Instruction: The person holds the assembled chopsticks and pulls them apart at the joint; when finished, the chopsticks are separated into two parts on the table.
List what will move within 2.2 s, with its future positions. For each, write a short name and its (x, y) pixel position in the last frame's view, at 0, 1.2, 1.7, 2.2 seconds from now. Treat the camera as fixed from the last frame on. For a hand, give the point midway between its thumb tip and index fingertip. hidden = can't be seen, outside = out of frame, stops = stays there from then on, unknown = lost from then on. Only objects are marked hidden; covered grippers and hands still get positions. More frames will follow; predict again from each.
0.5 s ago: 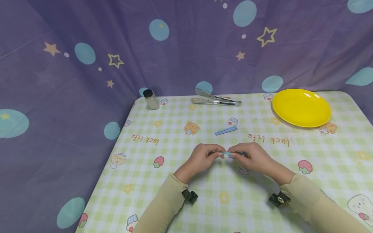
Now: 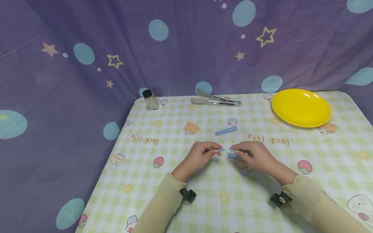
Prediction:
light blue chopstick half: (216, 150) (226, 131) (228, 130) (228, 130)
left hand: (217, 150) (220, 134) (223, 133) (223, 132)
right hand: (228, 151) (237, 149) (234, 153) (234, 153)

